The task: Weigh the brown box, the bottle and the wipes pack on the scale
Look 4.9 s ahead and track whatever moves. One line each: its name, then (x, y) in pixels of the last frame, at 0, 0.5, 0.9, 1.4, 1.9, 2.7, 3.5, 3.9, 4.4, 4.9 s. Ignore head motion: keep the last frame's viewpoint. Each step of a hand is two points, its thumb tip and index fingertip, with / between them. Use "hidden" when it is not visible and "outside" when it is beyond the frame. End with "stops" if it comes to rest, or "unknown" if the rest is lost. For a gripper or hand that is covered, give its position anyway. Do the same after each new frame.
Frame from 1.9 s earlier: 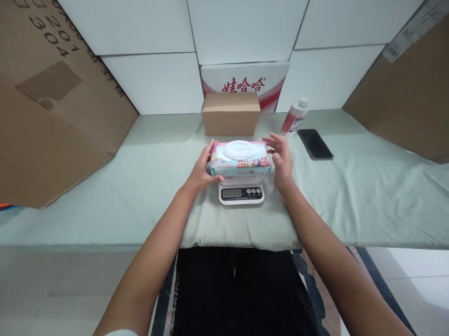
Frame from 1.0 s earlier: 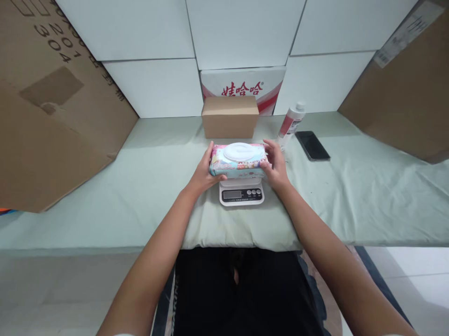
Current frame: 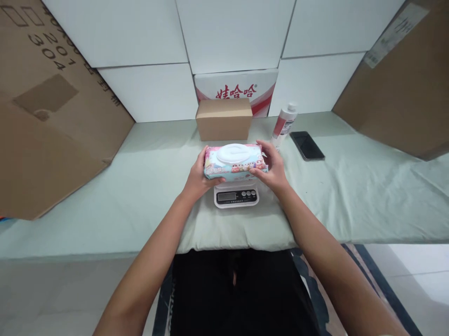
colorful wipes pack: (235, 161) (353, 174) (347, 175) (340, 174) stops
white and pink bottle: (283, 124) (283, 124) (283, 124) (282, 125) (260, 127) (235, 146) (287, 124) (284, 125) (281, 124) (281, 124)
left hand: (227, 181)/(208, 146) (351, 188)/(319, 150) (338, 191)/(333, 165) (304, 281)/(299, 277) (299, 295)/(286, 288) (300, 294)/(288, 281) (298, 293)/(290, 286) (298, 294)/(289, 286) (332, 221)/(320, 194) (330, 185)/(316, 155)

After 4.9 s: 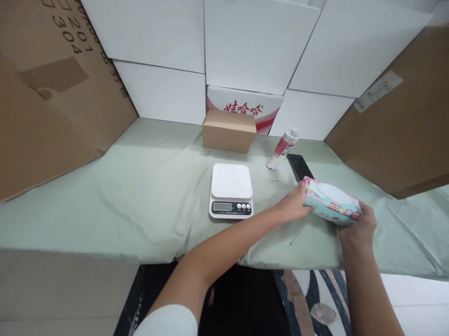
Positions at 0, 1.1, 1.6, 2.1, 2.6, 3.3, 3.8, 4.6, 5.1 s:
colorful wipes pack: (332, 202) (233, 171) stops
left hand: (320, 210)/(309, 179) (220, 183)/(212, 162) (218, 188)/(208, 153) (217, 190)/(211, 153) (217, 191)/(210, 152) (217, 190)/(212, 151) (217, 190)/(211, 151) (219, 188)/(210, 152) (227, 191)/(213, 152)

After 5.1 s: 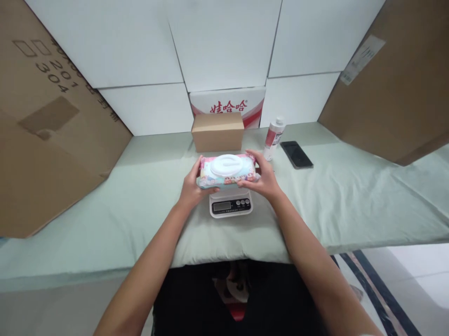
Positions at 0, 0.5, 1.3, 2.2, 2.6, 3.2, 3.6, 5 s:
colorful wipes pack: (227, 170) (331, 179) (325, 181) stops
small brown cardboard box: (218, 132) (218, 132) (218, 132) (221, 129) (224, 128) (228, 161) (228, 163) (225, 133)
left hand: (223, 190)/(204, 155) (322, 190)/(308, 162) (187, 142)/(188, 138) unknown
right hand: (237, 186)/(245, 152) (333, 186)/(344, 167) (238, 142)/(241, 131) unknown

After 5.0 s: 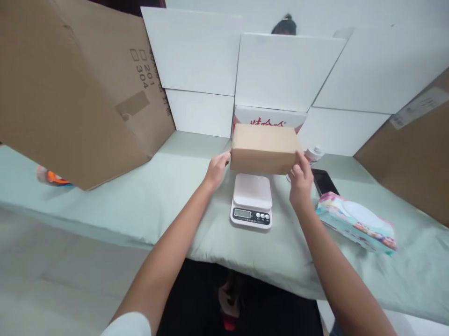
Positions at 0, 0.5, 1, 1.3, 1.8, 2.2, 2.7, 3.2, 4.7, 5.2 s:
white and pink bottle: (313, 156) (313, 156) (313, 156) (313, 156) (306, 164) (274, 165) (261, 171) (265, 169) (304, 162) (304, 162)
small brown cardboard box: (265, 149) (256, 150) (256, 147) stops
right hand: (293, 169)/(296, 152) (277, 166)/(278, 156) (275, 165)/(274, 157) (276, 166)/(277, 157) (291, 174)/(300, 173) (259, 184)/(263, 178) (254, 190)/(258, 181) (255, 183)/(260, 179) (314, 186)/(324, 182) (313, 183)/(325, 178)

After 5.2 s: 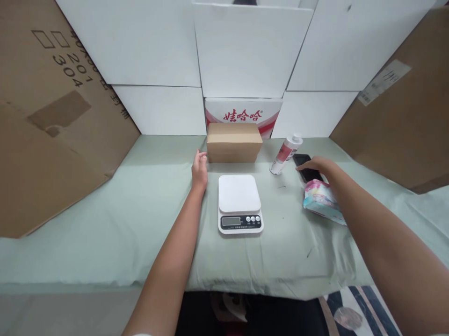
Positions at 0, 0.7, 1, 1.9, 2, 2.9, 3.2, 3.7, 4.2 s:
colorful wipes pack: (323, 201) (323, 201) (323, 201) (352, 210) (349, 209) (239, 185) stops
left hand: (203, 156)/(207, 154) (204, 154)/(207, 154) (204, 154)/(206, 153) (334, 217)/(324, 175) (330, 219)/(323, 175) (236, 199)/(224, 170) (231, 199)/(221, 168) (229, 204)/(214, 162) (230, 204)/(217, 165)

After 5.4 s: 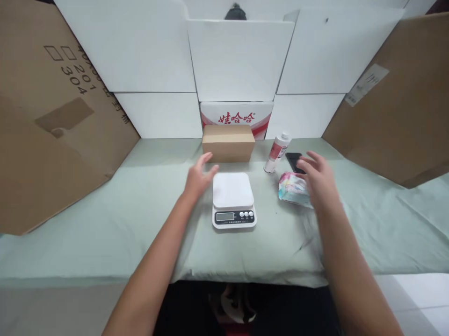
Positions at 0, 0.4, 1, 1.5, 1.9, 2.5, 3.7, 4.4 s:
white and pink bottle: (277, 152) (277, 149) (235, 164) (234, 167) (259, 152) hidden (278, 151) (278, 151)
small brown cardboard box: (228, 143) (228, 143) (228, 143) (228, 143) (228, 143) (228, 143) (227, 150) (236, 175)
left hand: (219, 168)/(213, 156) (195, 164)/(192, 159) (197, 165)/(194, 160) (196, 165)/(193, 160) (196, 164)/(193, 160) (199, 165)/(196, 158) (196, 154)/(204, 149) (194, 206)/(199, 181)
right hand: (296, 160)/(304, 152) (265, 159)/(275, 151) (227, 187)/(230, 175) (229, 183)/(232, 172) (247, 161)/(256, 158) unknown

